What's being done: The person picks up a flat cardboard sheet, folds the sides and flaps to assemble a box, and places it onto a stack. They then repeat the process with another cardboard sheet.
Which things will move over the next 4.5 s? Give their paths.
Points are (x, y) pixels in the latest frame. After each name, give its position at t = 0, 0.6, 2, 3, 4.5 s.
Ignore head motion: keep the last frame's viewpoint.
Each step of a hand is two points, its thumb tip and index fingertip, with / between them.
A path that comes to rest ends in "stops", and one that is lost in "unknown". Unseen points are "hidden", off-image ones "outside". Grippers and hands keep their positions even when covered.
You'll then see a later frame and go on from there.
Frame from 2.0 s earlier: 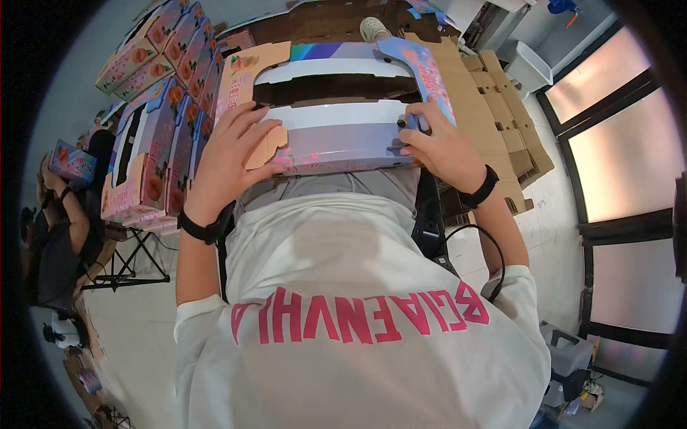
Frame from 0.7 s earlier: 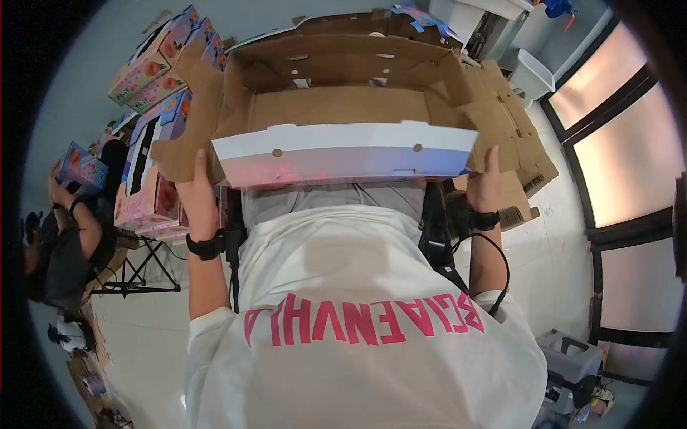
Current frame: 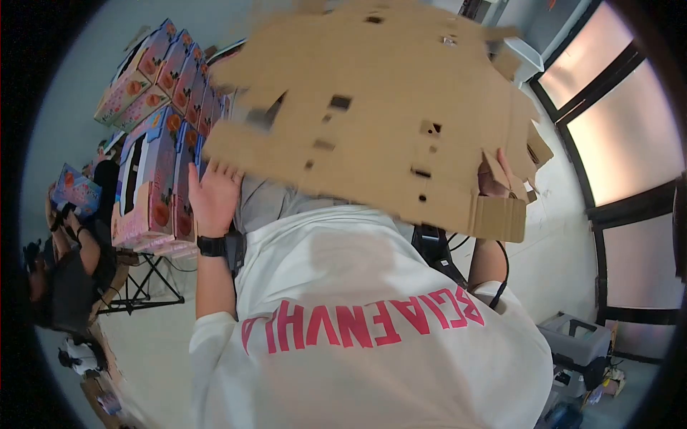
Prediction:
peach-print cardboard fruit box: (370, 113) (472, 119) (459, 118) (459, 118) hidden
peach-print cardboard fruit box: (145, 175) (145, 175) (145, 175) (145, 175) (217, 105)
left hand: (207, 165)/(225, 146) (218, 168)/(230, 154) (219, 168)/(228, 156) (219, 169)/(227, 158) (211, 218)/(171, 173)
right hand: (502, 151)/(490, 142) (483, 172)/(473, 174) (435, 176)/(430, 165) (443, 195)/(439, 192) (428, 244)/(423, 241)

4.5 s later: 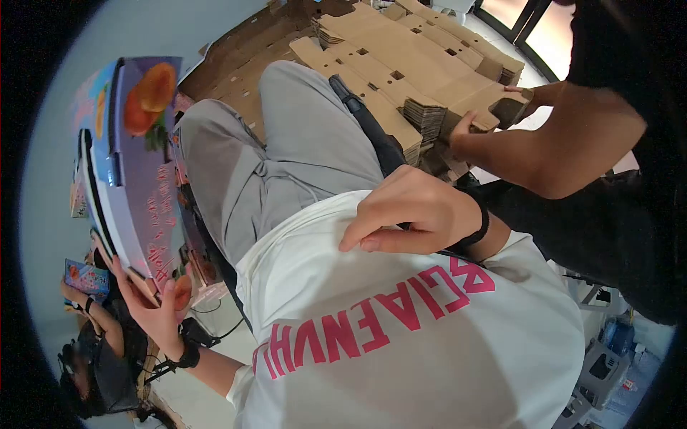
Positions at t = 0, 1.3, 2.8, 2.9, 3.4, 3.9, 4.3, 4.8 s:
peach-print cardboard fruit box: (131, 177) (156, 166) (200, 166) (196, 171) (180, 188) (218, 163) (232, 158) (217, 166)
left hand: (166, 282)/(119, 259) (190, 279)/(132, 240) (211, 245)/(185, 208) (210, 246)/(182, 209) (199, 252)/(163, 215) (148, 172)/(132, 143) (147, 147)/(139, 124) (117, 191)/(121, 169)
right hand: (367, 246)/(356, 245) (318, 275)/(301, 273) (304, 176)/(281, 136) (303, 176)/(281, 137) (298, 180)/(274, 142) (259, 75)/(242, 44) (249, 79)/(243, 56) (255, 55)/(248, 35)

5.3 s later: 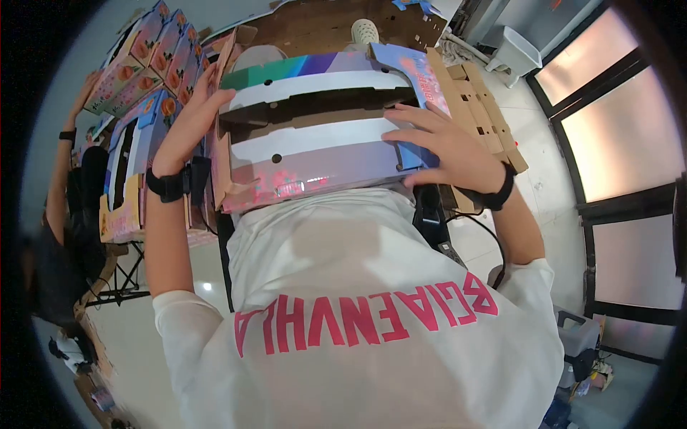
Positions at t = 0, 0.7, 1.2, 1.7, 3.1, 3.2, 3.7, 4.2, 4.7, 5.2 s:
peach-print cardboard fruit box: (327, 127) (330, 123) (326, 121) (340, 125) (448, 126) (448, 128) (472, 125) (455, 129) (451, 126) (466, 125)
left hand: (228, 88)/(219, 67) (209, 95)/(205, 78) (166, 164)/(176, 157) (190, 176)/(205, 169) (198, 166)/(210, 153) (198, 166)/(211, 153) (198, 167)/(209, 153) (197, 167)/(207, 153) stops
right hand: (410, 174)/(391, 135) (509, 132)/(512, 107) (502, 134)/(501, 123) (491, 154)/(483, 149) (456, 185)/(449, 181) (453, 184)/(446, 181) (477, 176)/(471, 175) (482, 181)/(474, 173) (457, 178)/(450, 172) (463, 174)/(456, 184)

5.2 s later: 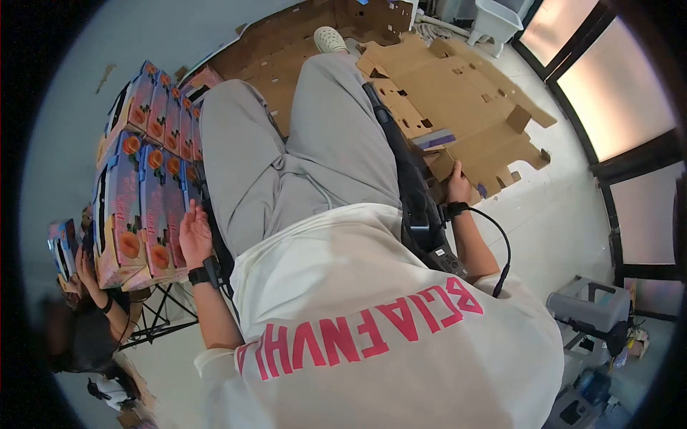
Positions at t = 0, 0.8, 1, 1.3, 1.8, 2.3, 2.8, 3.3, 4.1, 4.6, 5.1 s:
peach-print cardboard fruit box: (451, 107) (437, 110) (433, 113) (428, 108) stops
peach-print cardboard fruit box: (119, 208) (119, 208) (119, 208) (119, 208) (119, 208) (119, 208) (119, 208) (115, 206) (256, 136) (282, 145) (285, 141)
left hand: (185, 215)/(191, 200) (184, 216)/(191, 201) (184, 216)/(190, 202) (185, 217)/(190, 203) (184, 218)/(190, 204) (185, 217)/(189, 203) (184, 216)/(189, 205) (112, 225)/(103, 235) (204, 256)/(182, 209) (241, 239)/(229, 192) (246, 228)/(223, 188)
right hand: (457, 161)/(454, 172) (450, 159)/(442, 159) (443, 164)/(434, 170) (436, 154)/(435, 150) (410, 187)/(409, 178) (409, 183)/(409, 177) (418, 187)/(415, 181) (421, 180)/(417, 174) (420, 144)/(415, 133) (349, 180)/(335, 134) (343, 174)/(336, 133)

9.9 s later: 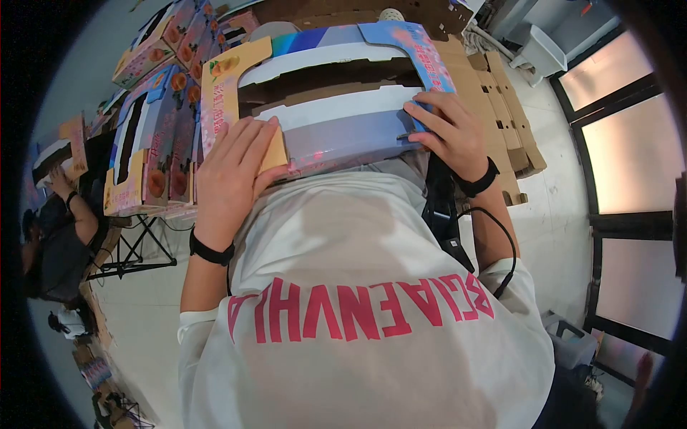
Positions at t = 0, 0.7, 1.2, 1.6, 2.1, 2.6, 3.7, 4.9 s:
peach-print cardboard fruit box: (328, 100) (331, 102) (334, 102) (338, 105) (343, 103) (352, 97) (495, 92) (470, 120)
left hand: (283, 167)/(273, 120) (247, 135)/(240, 77) (263, 58)/(258, 34) (176, 88)/(180, 71) (165, 123)/(169, 129) (164, 127)/(168, 126) (247, 111)/(267, 106) (248, 115)/(263, 111)
right hand: (411, 139)/(409, 106) (437, 104)/(428, 58) (388, 36)/(379, 8) (478, 71)/(474, 56) (514, 74)/(500, 74) (507, 101)/(520, 108) (518, 168)/(515, 170) (481, 191)/(489, 189)

